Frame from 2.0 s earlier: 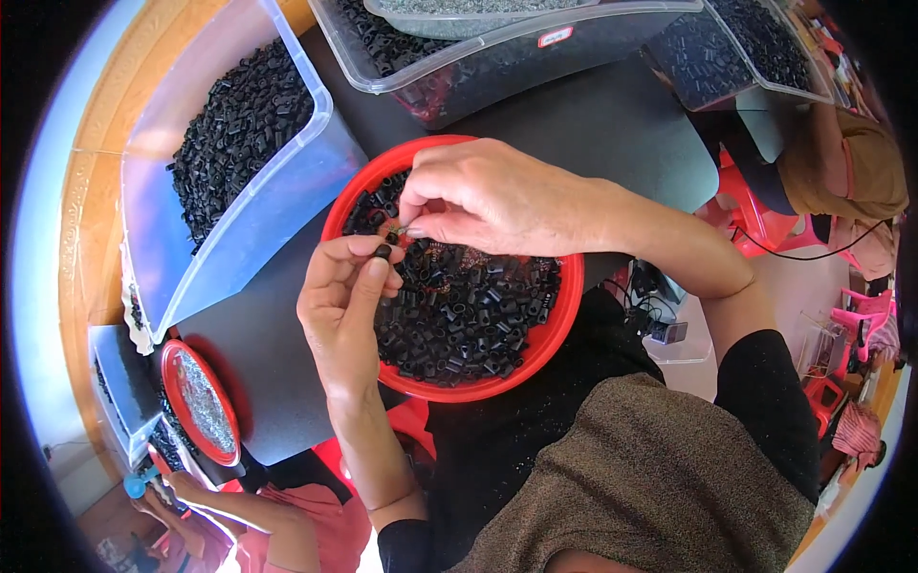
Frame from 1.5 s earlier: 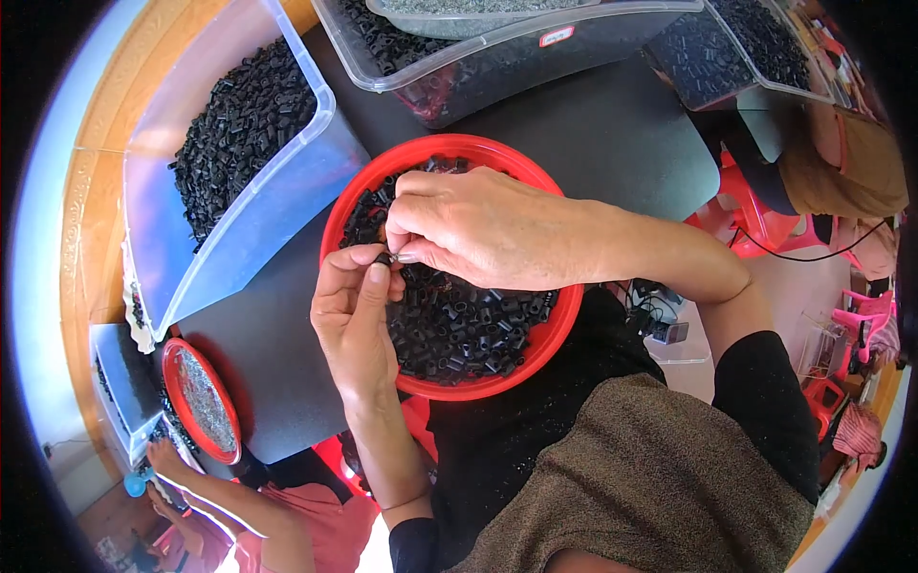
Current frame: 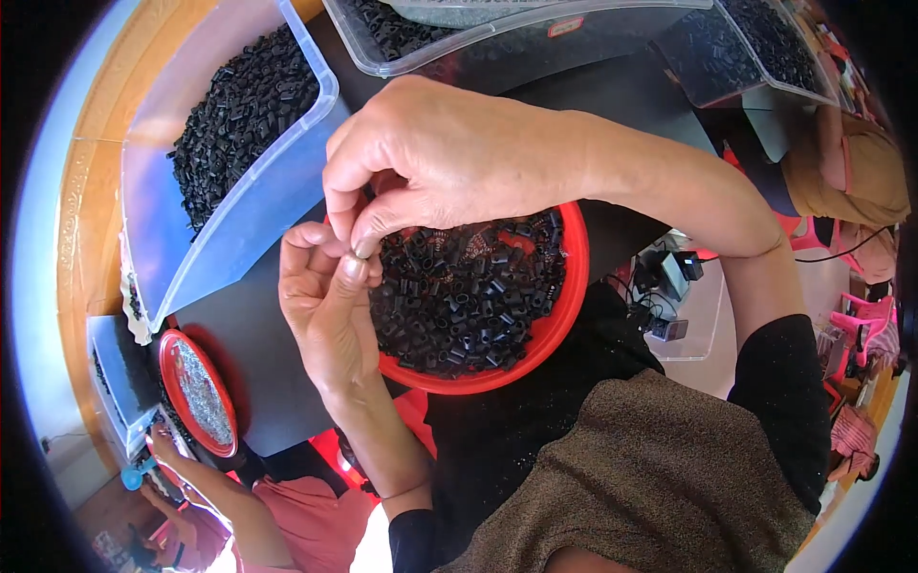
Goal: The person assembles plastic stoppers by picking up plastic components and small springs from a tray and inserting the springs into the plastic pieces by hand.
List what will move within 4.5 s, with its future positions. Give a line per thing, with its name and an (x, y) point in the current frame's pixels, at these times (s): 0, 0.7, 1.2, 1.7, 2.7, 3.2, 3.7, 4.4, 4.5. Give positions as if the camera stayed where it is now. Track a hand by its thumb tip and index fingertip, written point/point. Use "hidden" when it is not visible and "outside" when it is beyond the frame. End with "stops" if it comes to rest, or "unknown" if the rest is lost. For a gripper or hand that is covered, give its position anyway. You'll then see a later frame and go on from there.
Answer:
black plastic stopper body: (351, 254) (337, 257) (360, 264) (382, 262) (397, 265) (397, 269) (402, 273) (122, 214) (93, 151)
small black plastic plunger: hidden hidden hidden (402, 235) (401, 258) (399, 265) hidden hidden hidden
left hand: (355, 250)/(324, 227) (329, 262)/(335, 250) (350, 278)/(356, 250) (376, 266)/(371, 248) (392, 271)/(383, 262) (389, 275)/(383, 273) (394, 283)/(388, 278) (114, 232)/(114, 224) (79, 206)/(72, 200)
right hand: (376, 241)/(363, 231) (437, 205)/(441, 201) (442, 214)/(431, 208) (422, 244)/(427, 231) (424, 260)/(422, 247) (421, 264)/(418, 260) (420, 272)/(413, 268) (396, 176)/(409, 184) (400, 165)/(411, 171)

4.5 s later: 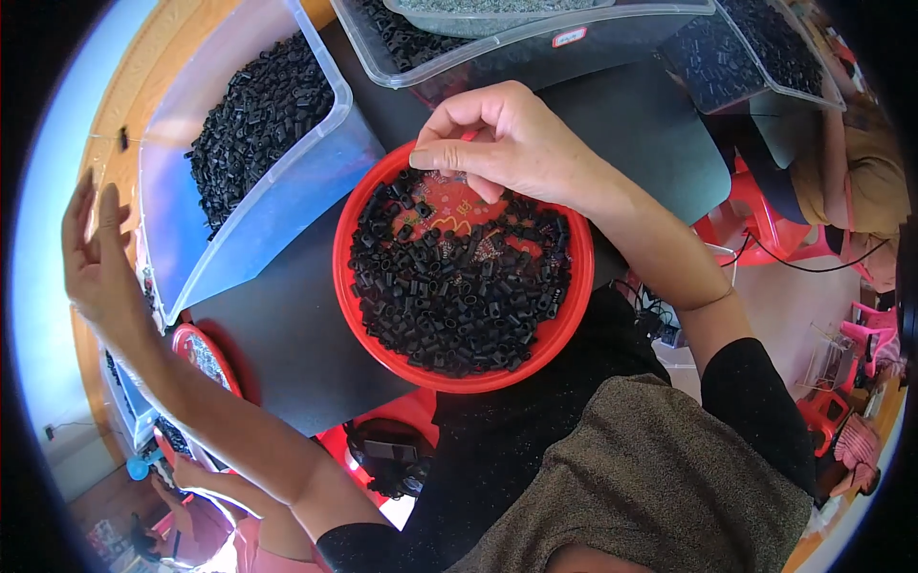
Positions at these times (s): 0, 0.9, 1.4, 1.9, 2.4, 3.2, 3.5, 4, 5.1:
black plastic stopper body: hidden hidden (408, 229) (410, 255) (391, 271) (375, 270) (377, 270) (398, 265) (423, 261)
small metal spring: hidden hidden (423, 210) (415, 247) hidden hidden hidden hidden hidden
small black plastic plunger: hidden hidden hidden hidden hidden hidden hidden (409, 244) (425, 254)
left hand: (107, 188)/(99, 182) (417, 215)/(421, 203) (400, 238)/(400, 228) (404, 260)/(400, 246) (389, 272)/(384, 260) (364, 278)/(361, 267) (368, 276)/(365, 268) (387, 269)/(384, 257) (419, 269)/(413, 262)
right hand: (421, 166)/(431, 172) (439, 176)/(447, 174) (441, 210)/(440, 199) (433, 249)/(416, 234) (408, 262)/(408, 237) (514, 225)/(526, 218) (499, 225)/(504, 217) (426, 253)/(424, 241) (439, 264)/(448, 261)

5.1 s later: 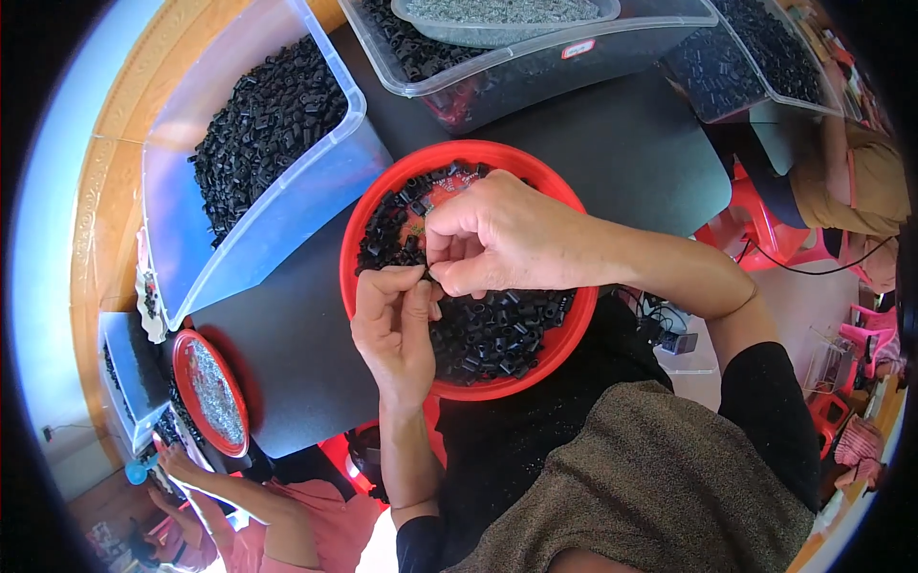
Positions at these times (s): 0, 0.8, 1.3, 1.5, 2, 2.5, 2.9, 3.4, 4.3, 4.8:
black plastic stopper body: (427, 275) (180, 230) hidden hidden hidden hidden hidden hidden hidden hidden
black plastic stopper body: hidden hidden hidden hidden hidden (400, 261) (424, 255) (419, 261) hidden hidden
small metal spring: hidden hidden hidden hidden hidden (414, 250) (426, 256) (439, 296) hidden hidden
left hand: (423, 283)/(417, 275) (168, 250)/(170, 237) (376, 210)/(378, 202) (397, 214)/(402, 205) (413, 225)/(410, 211) (395, 265)/(391, 246) (413, 267)/(411, 247) (416, 270)/(399, 248) (363, 237)/(348, 209) (374, 239)/(356, 201)
right hand: (443, 278)/(452, 275) (471, 222)/(479, 225) (448, 203)/(445, 197) (441, 205)/(445, 199) (460, 204)/(465, 191) (436, 249)/(444, 237) (446, 255)/(448, 240) (459, 291)/(446, 280) (381, 238)/(388, 223) (379, 234)/(376, 217)

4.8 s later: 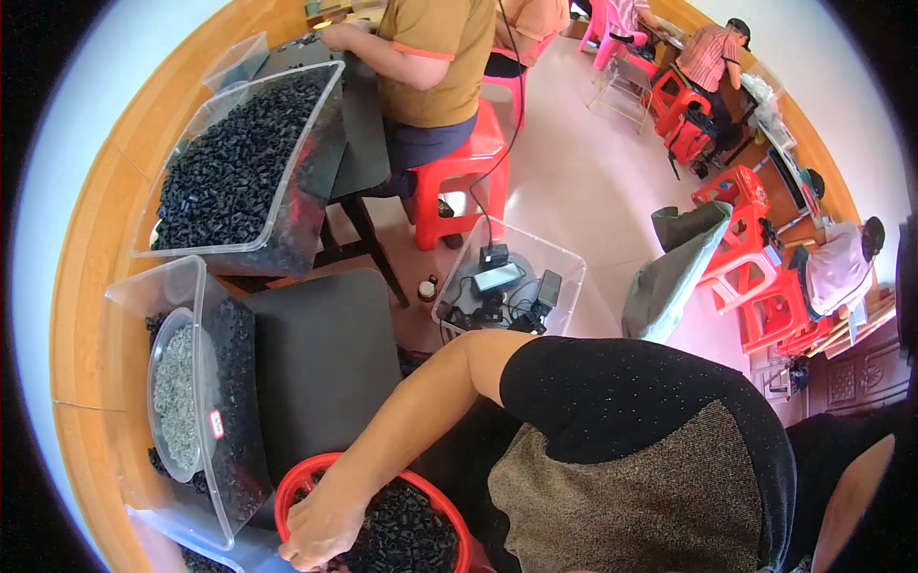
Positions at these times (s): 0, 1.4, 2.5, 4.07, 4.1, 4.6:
black plastic stopper body: hidden outside outside (332, 570) stops
left hand: (332, 572)/(305, 567) outside outside/(315, 572) outside/(319, 565) outside/(317, 562) outside/(314, 566)
right hand: (330, 569)/(319, 563) outside/(336, 558) outside/(665, 572) (348, 483)/(343, 476) (350, 484)/(345, 477) (323, 562)/(317, 553)

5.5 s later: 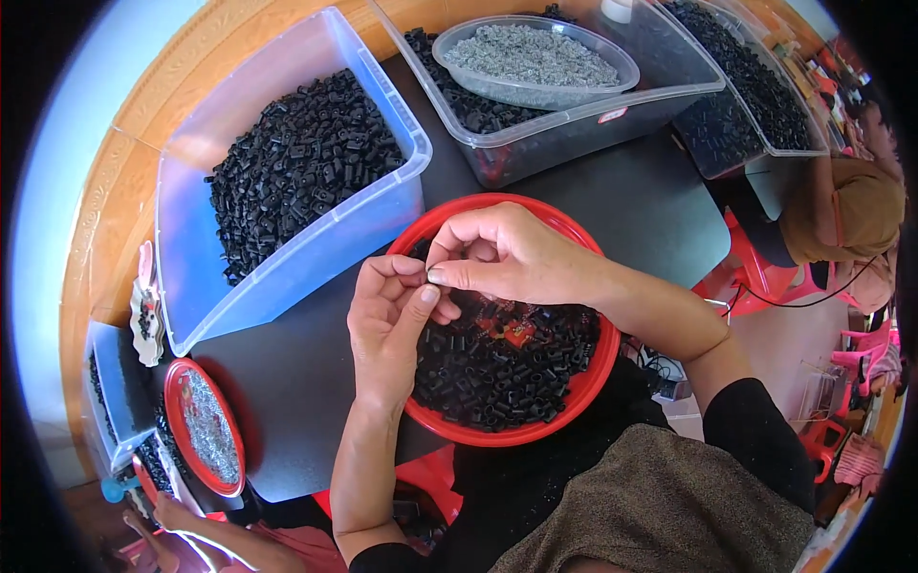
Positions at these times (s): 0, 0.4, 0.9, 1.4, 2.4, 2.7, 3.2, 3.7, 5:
black plastic stopper body: (432, 282) (439, 283) (435, 279) (439, 281) (443, 289) (165, 178) hidden hidden hidden
left hand: (435, 287)/(422, 263) (440, 290)/(430, 266) (438, 287)/(428, 281) (440, 290)/(432, 284) (431, 302)/(424, 289) (159, 225)/(135, 199) (459, 295)/(454, 286) (498, 272)/(505, 262) (525, 299)/(530, 285)
right hand: (441, 278)/(440, 273) (444, 276)/(442, 279) (443, 273)/(438, 275) (452, 280)/(452, 280) (458, 305)/(457, 297) (488, 270)/(487, 266) (521, 273)/(515, 263) (562, 250)/(566, 235) (571, 253)/(574, 238)

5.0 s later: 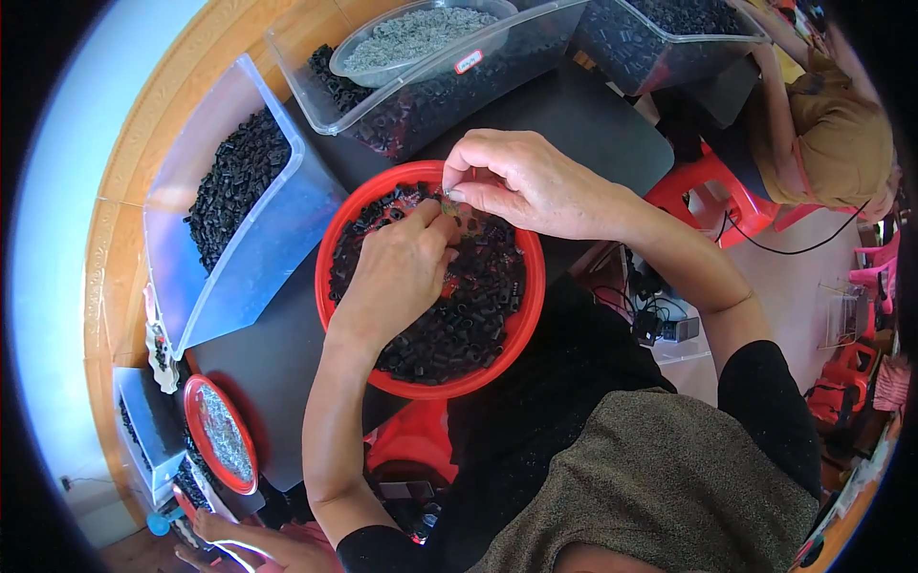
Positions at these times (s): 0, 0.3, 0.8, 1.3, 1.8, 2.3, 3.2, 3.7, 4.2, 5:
black plastic stopper body: hidden hidden (404, 263) (392, 268) (353, 273) (360, 264) (358, 261) (355, 259) (351, 257) (377, 263)
small metal spring: (446, 193) (457, 195) (408, 253) hidden hidden hidden hidden hidden hidden hidden
small black plastic plunger: hidden hidden hidden hidden hidden hidden hidden hidden (352, 239) (376, 256)
left hand: (447, 254)/(449, 240) (447, 267)/(451, 244) (401, 267)/(397, 248) (388, 274)/(377, 265) (350, 278)/(347, 266) (355, 269)/(355, 258) (353, 265)/(358, 246) (360, 271)/(364, 267) (351, 263)/(345, 247) (378, 273)/(370, 267)
right hand: (461, 198)/(460, 184) (468, 202)/(466, 192) (426, 254)/(420, 247) (403, 266)/(379, 242) (431, 221)/(430, 210) (435, 223)/(437, 212) (363, 258)/(319, 234) (380, 271)/(335, 262) (366, 242)/(351, 234) (386, 263)/(389, 257)

